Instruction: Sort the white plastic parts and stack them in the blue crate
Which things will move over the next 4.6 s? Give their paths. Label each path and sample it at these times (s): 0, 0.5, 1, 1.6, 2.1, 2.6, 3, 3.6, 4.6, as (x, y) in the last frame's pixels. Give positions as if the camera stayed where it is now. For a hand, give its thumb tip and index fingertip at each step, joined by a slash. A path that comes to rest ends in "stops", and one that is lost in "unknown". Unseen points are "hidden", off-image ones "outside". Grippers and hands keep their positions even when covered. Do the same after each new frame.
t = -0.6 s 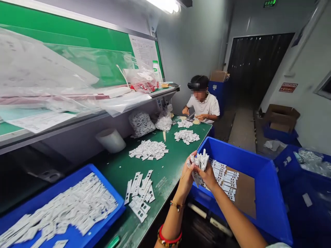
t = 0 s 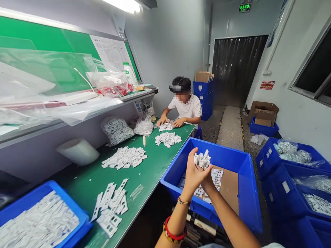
bunch of white plastic strips: (202, 162) (223, 192) (228, 193) (237, 215) (216, 191) (198, 169) (198, 169) (200, 170) (202, 171)
single white plastic strip: hidden hidden hidden hidden hidden (217, 166) (218, 167) (218, 167) (209, 154)
left hand: (211, 167)/(199, 150) (228, 182)/(228, 180) (231, 177)/(232, 178) (242, 206)/(240, 204) (222, 186)/(219, 186) (202, 164)/(200, 165) (202, 163)/(201, 167) (204, 166)/(203, 170) (206, 168)/(205, 168)
right hand: (194, 164)/(191, 157) (220, 186)/(224, 172) (225, 186)/(226, 170) (235, 204)/(232, 187) (223, 178)/(220, 177) (215, 162)/(215, 166) (220, 167)/(219, 167) (219, 167)/(218, 168) (202, 167)/(204, 169)

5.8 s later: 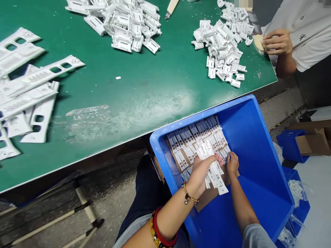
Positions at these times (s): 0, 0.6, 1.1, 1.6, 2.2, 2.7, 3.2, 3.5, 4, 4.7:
right hand: (230, 155)/(228, 153) (230, 166)/(228, 163) (232, 155)/(234, 156) unknown

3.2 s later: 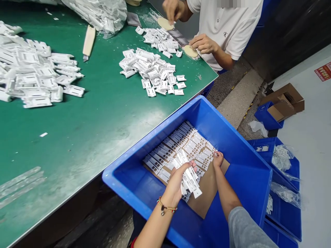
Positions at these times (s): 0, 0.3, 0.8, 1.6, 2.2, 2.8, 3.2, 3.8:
left hand: (193, 163)/(193, 162) (194, 163)/(192, 161) (193, 163)/(193, 162) (192, 163)/(193, 160) (186, 160)/(186, 158) stops
right hand: (215, 151)/(215, 152) (213, 151)/(212, 150) (211, 149)/(209, 146) (206, 157)/(204, 156) (201, 163)/(200, 161) (197, 169)/(195, 168) stops

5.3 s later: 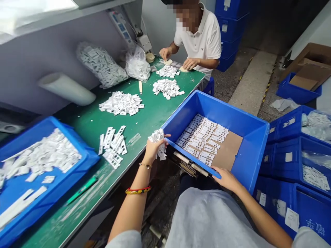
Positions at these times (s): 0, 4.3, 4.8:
bunch of white plastic strips: (158, 143) (177, 132) (180, 133)
blue crate with cardboard liner: (213, 140) (201, 141) (201, 141)
left hand: (167, 140)/(166, 136) (182, 128)/(181, 130) (183, 133)/(183, 132)
right hand: (213, 177)/(209, 168) (220, 126)/(218, 126) (221, 129)/(221, 130)

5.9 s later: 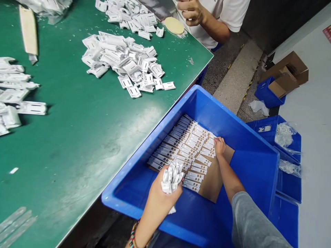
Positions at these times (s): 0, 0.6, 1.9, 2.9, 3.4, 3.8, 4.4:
right hand: (215, 139)/(214, 139) (218, 142)/(216, 140) (216, 139)/(216, 136) (213, 143)/(213, 142) (210, 149)/(209, 148) (208, 151)/(207, 151) (209, 152)/(207, 149)

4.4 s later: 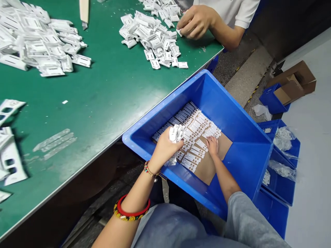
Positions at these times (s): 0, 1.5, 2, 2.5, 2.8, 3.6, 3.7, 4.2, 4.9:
right hand: (207, 141)/(206, 138) (213, 132)/(214, 129) (214, 133)/(214, 130) (215, 133)/(214, 130) (214, 132)/(214, 130) (209, 137)/(209, 137) (207, 139)/(207, 139) (202, 146)/(201, 146) (204, 145)/(202, 146)

